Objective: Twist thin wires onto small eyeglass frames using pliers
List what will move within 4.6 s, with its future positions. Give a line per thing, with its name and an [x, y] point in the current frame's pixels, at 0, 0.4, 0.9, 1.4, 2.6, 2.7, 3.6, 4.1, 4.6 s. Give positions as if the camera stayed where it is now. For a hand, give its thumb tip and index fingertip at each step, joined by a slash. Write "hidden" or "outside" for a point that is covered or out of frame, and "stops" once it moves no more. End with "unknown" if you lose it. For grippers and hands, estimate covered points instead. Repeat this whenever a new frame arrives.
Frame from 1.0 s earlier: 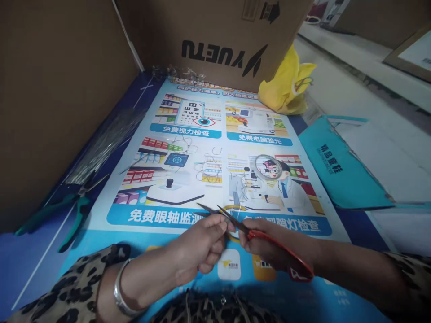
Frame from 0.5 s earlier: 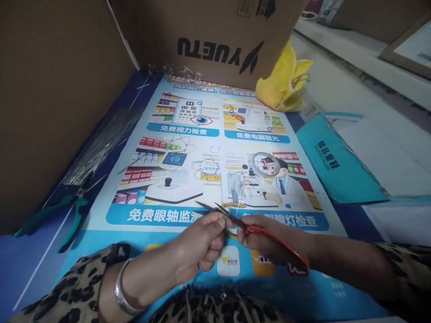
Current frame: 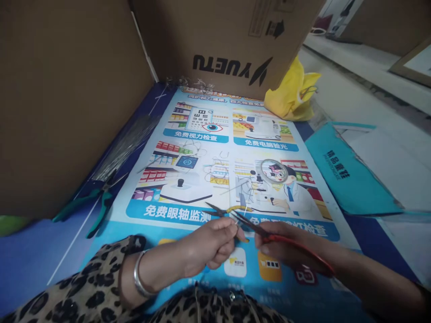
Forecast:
red-handled scissors: [268, 236] [304, 229] [300, 234] hidden [301, 223] stops
bunch of short wire pieces: [236, 221] [210, 181] [200, 176] [203, 176] hidden hidden [224, 191] [224, 192] [224, 195]
left hand: [237, 224]/[240, 238] [213, 187]/[218, 190] [207, 181]/[209, 183] [207, 181]/[210, 185] [217, 195]/[221, 194] [218, 196]/[223, 194] [218, 195]/[223, 195] [217, 198]/[225, 196] [217, 198]/[221, 200]
right hand: [263, 249]/[260, 249] [308, 231]/[296, 220] [289, 215]/[273, 201] [232, 197]/[234, 201] [254, 178]/[255, 176] [256, 173]/[256, 172] [254, 159]/[251, 159] [239, 162]/[239, 162] [252, 170]/[253, 170]

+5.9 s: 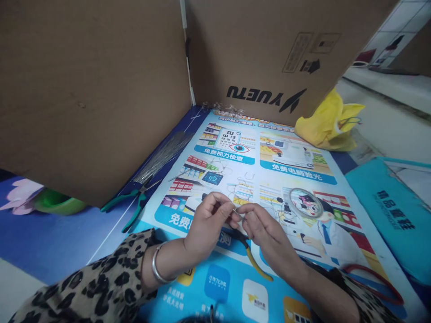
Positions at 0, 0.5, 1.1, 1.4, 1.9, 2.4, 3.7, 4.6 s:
left hand: [233, 203]/[231, 205] [244, 214]/[236, 216] [224, 196]/[233, 200] [232, 202]/[240, 204] [220, 197]/[221, 200] [220, 201]/[221, 204] [189, 189]/[186, 194] [235, 202]/[230, 205]
right hand: [248, 211]/[237, 216] [257, 208]/[245, 212] [250, 213]/[245, 217] [248, 217]/[241, 214] [249, 212]/[245, 215] [248, 214]/[244, 214] [249, 209]/[247, 211] [256, 209]/[250, 209]

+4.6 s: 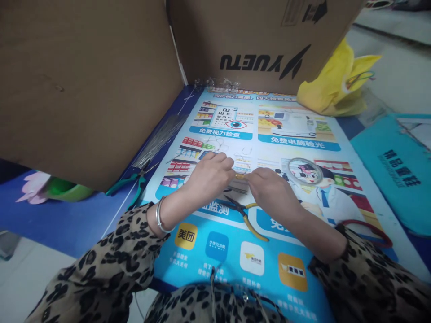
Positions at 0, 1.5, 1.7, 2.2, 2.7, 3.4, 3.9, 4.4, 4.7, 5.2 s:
left hand: [230, 176]/[226, 179] [244, 179]/[239, 179] [244, 176]/[239, 179] [246, 178]/[240, 180] [247, 178]/[241, 181] [243, 178]/[238, 181] [236, 176]/[236, 180] [188, 165]/[186, 171] [184, 175]/[181, 178] [178, 175]/[179, 177]
right hand: [252, 181]/[247, 182] [248, 179]/[250, 179] [247, 177]/[248, 178] [246, 179]/[246, 179] [245, 179]/[247, 180] [241, 181]/[244, 184] [241, 182]/[241, 187] [238, 192]/[237, 186] [250, 196]/[243, 197] [249, 191]/[242, 193]

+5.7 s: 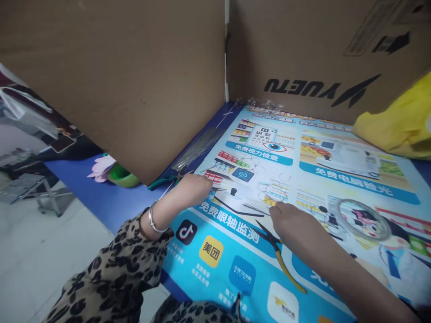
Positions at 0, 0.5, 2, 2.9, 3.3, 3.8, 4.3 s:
left hand: [205, 189]/[204, 192] [198, 193]/[202, 193] [254, 202]/[249, 203] [265, 205]/[262, 208] [261, 209]/[261, 211] [259, 204]/[257, 208] [253, 202]/[250, 203]
right hand: [288, 224]/[275, 221] [289, 222]/[276, 221] [278, 216]/[275, 219] [287, 217]/[284, 224] [288, 218]/[282, 224] [283, 218]/[280, 224] [280, 221]/[279, 228]

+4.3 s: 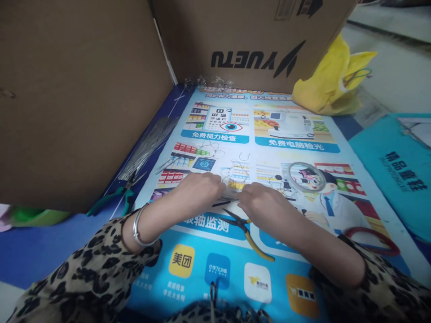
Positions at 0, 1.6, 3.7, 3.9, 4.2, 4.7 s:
left hand: [217, 192]/[214, 194] [151, 141]/[149, 141] [120, 139]/[123, 142] [130, 141]/[134, 147] [135, 144]/[140, 148] [135, 145]/[139, 146]

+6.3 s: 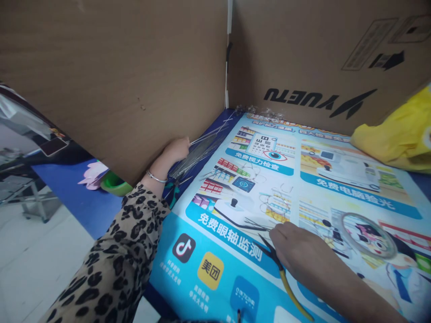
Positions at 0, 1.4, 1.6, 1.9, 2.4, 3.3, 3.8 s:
bunch of long thin wires: [207, 135] [251, 154] [256, 156] [244, 167] [259, 165] [282, 210] [306, 232]
left hand: [188, 148]/[189, 150] [262, 234]/[270, 229] [263, 239]/[271, 235] [262, 237]/[268, 237] [259, 238]/[266, 246] [261, 249]/[262, 259] [272, 270]/[275, 286]
right hand: [284, 241]/[277, 248] [261, 247]/[260, 251] [260, 248]/[260, 254] [262, 245]/[261, 252] unknown

